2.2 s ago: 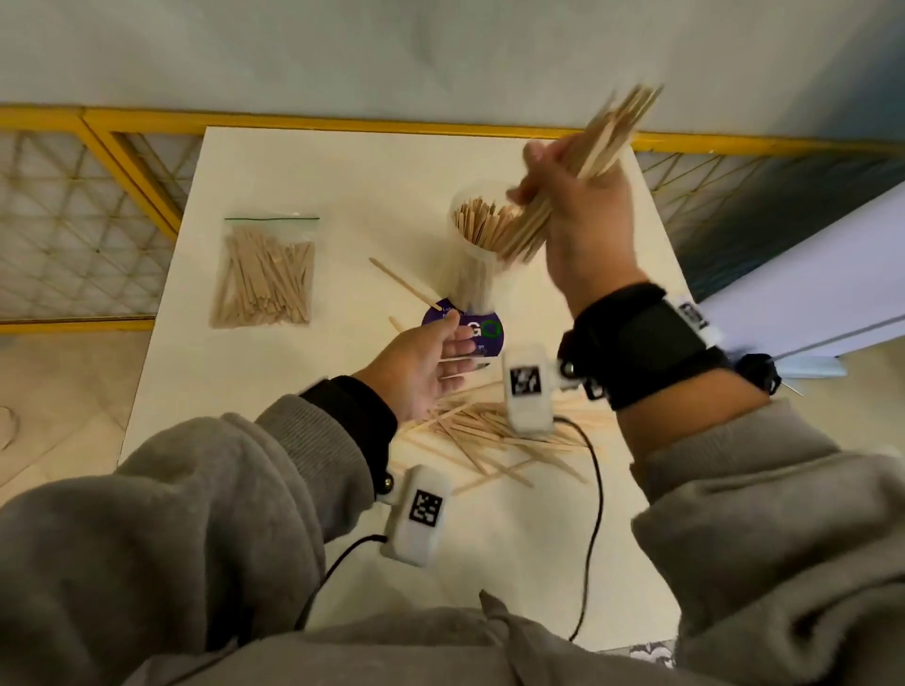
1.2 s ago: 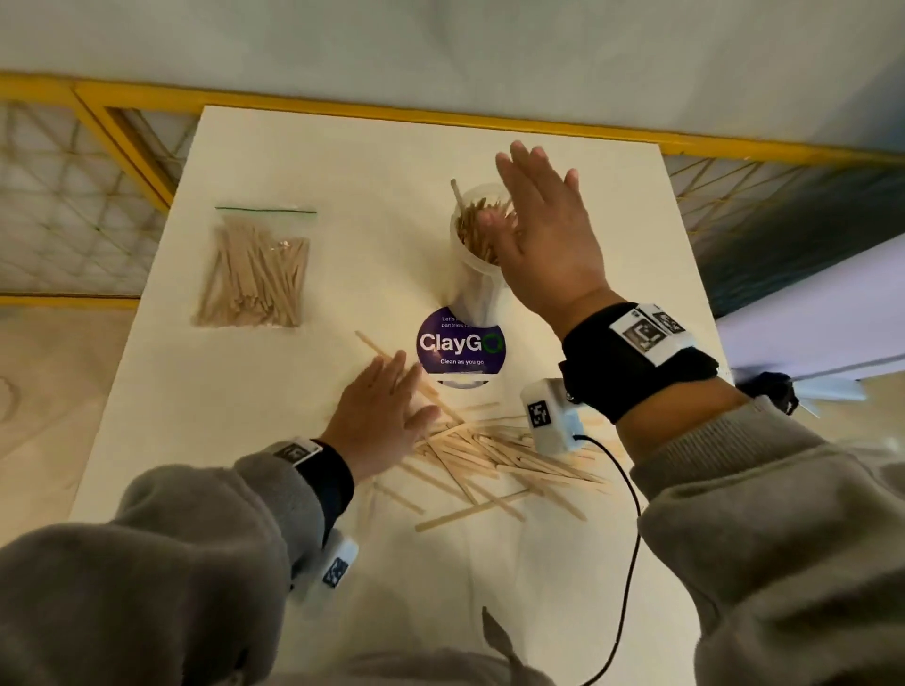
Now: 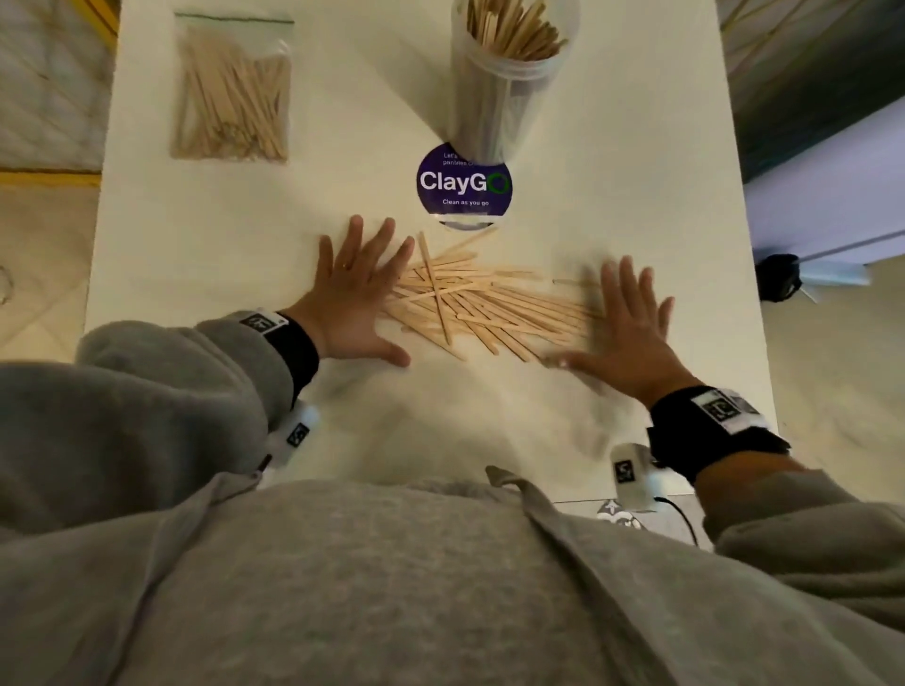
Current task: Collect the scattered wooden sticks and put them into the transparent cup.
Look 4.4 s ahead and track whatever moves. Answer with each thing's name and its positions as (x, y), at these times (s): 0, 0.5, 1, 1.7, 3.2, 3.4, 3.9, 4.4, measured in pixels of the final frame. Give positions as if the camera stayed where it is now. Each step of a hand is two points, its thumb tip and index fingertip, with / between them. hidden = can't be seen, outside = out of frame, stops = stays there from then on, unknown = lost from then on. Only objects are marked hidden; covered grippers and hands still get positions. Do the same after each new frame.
bunch of wooden sticks: (474, 301) (476, 289) (452, 275) (528, 224) (501, 286) (485, 238) (457, 260) (478, 264)
left hand: (411, 363)/(410, 239) (477, 319)/(469, 233) (416, 285)/(414, 261) (365, 237)/(371, 238) (297, 262)/(303, 247) (328, 274)/(330, 279) (348, 309)/(338, 301) (411, 315)/(426, 300)
right hand: (549, 357)/(608, 264) (468, 329)/(503, 249) (483, 274)/(486, 264) (531, 251)/(537, 251) (522, 294)/(525, 284) (508, 254)/(499, 247) (471, 265)/(477, 252) (503, 270)/(504, 256)

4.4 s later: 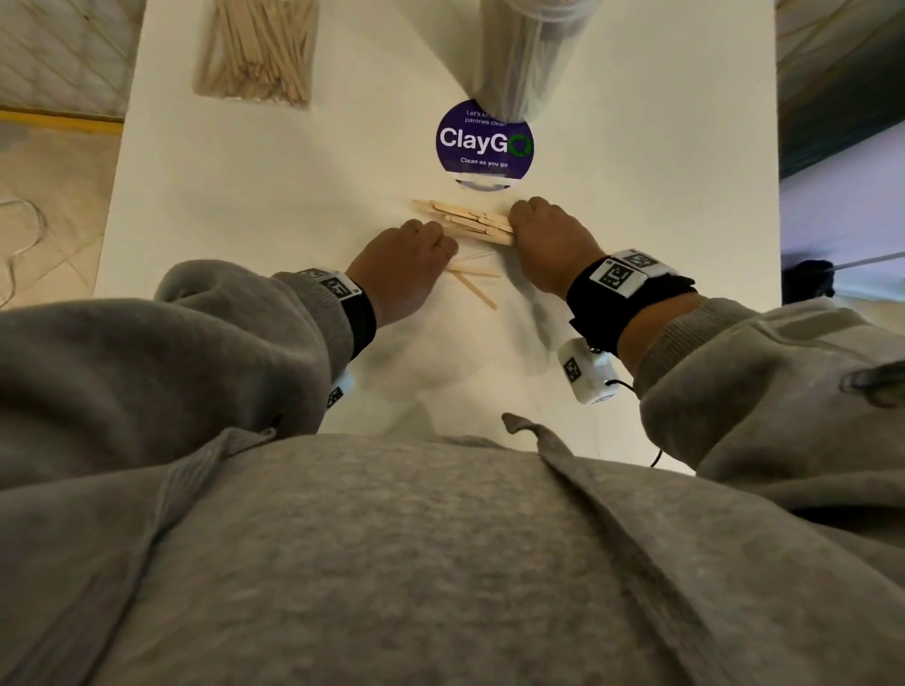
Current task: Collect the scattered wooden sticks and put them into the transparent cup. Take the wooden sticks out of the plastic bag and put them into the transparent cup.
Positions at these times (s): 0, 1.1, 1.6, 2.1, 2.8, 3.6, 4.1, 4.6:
bunch of wooden sticks: (492, 228) (553, 140) (573, 98) outside (550, 26) hidden hidden hidden
clear zip plastic bag: (259, 40) (259, 40) (259, 40) (259, 40) (259, 40) (327, 78) (363, 170) (362, 164)
left hand: (418, 270)/(434, 258) (515, 159)/(523, 122) (525, 159)/(550, 153) (463, 129)/(515, 163) (483, 95)/(510, 122) (355, 178)/(331, 116) (338, 218)/(330, 194) (401, 212)/(414, 185)
right hand: (515, 234)/(518, 221) (504, 121)/(507, 153) (554, 70)/(536, 101) outside (511, 10)/outside outside outside outside

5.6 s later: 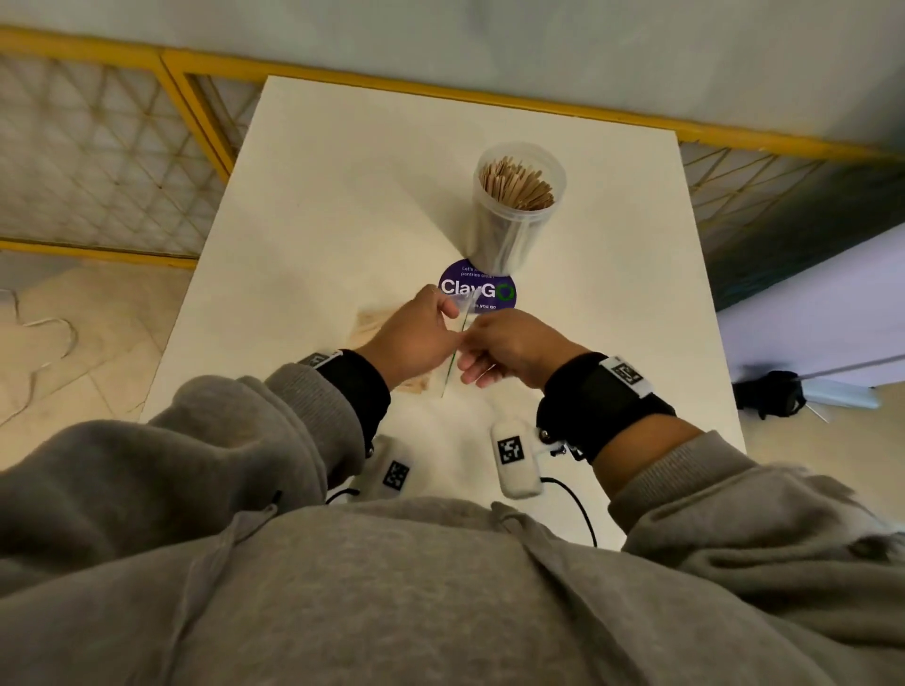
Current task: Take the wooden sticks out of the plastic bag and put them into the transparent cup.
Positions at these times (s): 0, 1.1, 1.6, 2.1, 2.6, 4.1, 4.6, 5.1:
clear zip plastic bag: (403, 348) (318, 183) (285, 181) (276, 215) (326, 231) (332, 241) (370, 223) (317, 229)
bunch of wooden sticks: hidden hidden hidden hidden hidden (429, 278) (460, 292) (607, 46)
bunch of wooden sticks: hidden hidden hidden hidden hidden (331, 263) (356, 245) (296, 253)
left hand: (467, 334)/(455, 314) (273, 201)/(326, 202) (301, 232)/(321, 221) (268, 206)/(330, 214) (356, 255)/(374, 244) (357, 259)/(355, 259) (387, 245)/(384, 234) (320, 240)/(317, 242)
right hand: (463, 344)/(460, 350) (458, 190)/(448, 220) (431, 239)/(409, 213) (385, 258)/(361, 207) (365, 276)/(373, 250) (412, 297)/(411, 298) (437, 302)/(433, 301) (568, 49)/(572, 53)

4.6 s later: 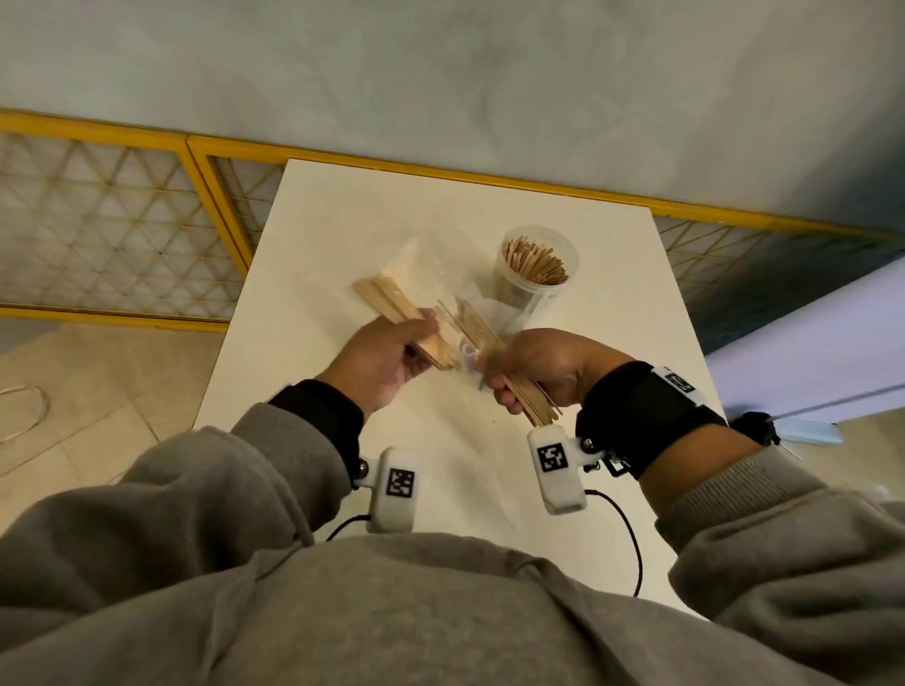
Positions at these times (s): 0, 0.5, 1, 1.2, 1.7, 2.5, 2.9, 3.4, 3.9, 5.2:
clear zip plastic bag: (438, 308) (371, 313) (346, 322) (346, 321) (355, 301) (449, 332) (451, 342) (457, 349) (458, 355) (423, 366)
bunch of wooden sticks: (505, 364) (626, 164) hidden hidden hidden hidden hidden hidden hidden hidden
bunch of wooden sticks: (407, 322) (345, 329) (323, 340) (325, 337) (335, 318) (431, 313) (449, 336) (461, 351) (484, 383) (534, 260)
left hand: (435, 322)/(434, 313) (368, 316)/(365, 319) (344, 331)/(342, 328) (344, 330)/(344, 324) (350, 303)/(352, 302) (440, 331)/(438, 323) (445, 349)/(447, 333) (458, 364)/(468, 359) (416, 304)/(412, 317) (371, 385)/(363, 396)
right hand: (482, 373)/(481, 372) (593, 165)/(597, 169) (523, 237)/(519, 252) (508, 249)/(507, 261) (489, 272)/(475, 272) (463, 389)/(431, 356) (470, 394)/(456, 373) (455, 390)/(442, 372) (471, 401)/(461, 398) (547, 206)/(543, 211)

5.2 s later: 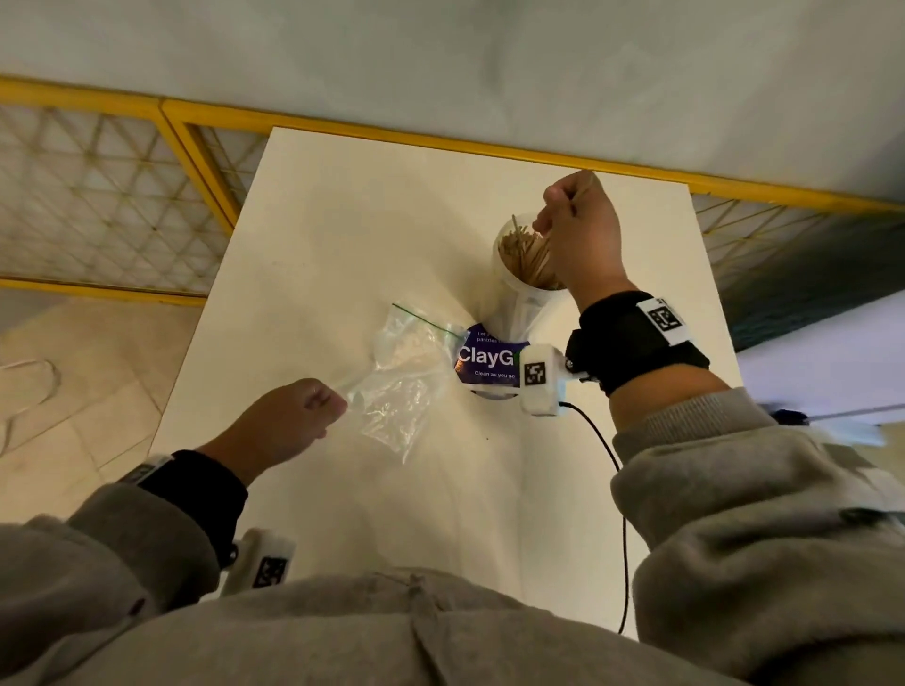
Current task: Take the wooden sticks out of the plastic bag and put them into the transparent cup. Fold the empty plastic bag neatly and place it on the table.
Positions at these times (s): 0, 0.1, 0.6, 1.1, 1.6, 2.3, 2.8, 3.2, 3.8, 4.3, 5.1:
clear zip plastic bag: (406, 378) (405, 378) (398, 377) (392, 374) (403, 442) (395, 454) (390, 465) (385, 461) (388, 463) (384, 456) (279, 330)
left hand: (343, 400)/(336, 412) (342, 399)/(335, 409) (327, 380)/(328, 385) (357, 446)/(358, 421) (332, 500)/(355, 466) (382, 521)/(402, 452) (370, 542)/(394, 474) (384, 458)/(379, 399) (401, 441)/(392, 378) (368, 443)/(325, 370) (259, 383)/(265, 340)
right hand: (556, 192)/(550, 199) (546, 210)/(540, 216) (527, 255)/(525, 246) (499, 249)/(508, 229) (411, 372)/(435, 389) (442, 412)/(452, 392) (448, 406)/(450, 404) (417, 441)/(413, 405) (406, 445)/(410, 389) (429, 438)/(453, 393) (319, 434)/(328, 389)

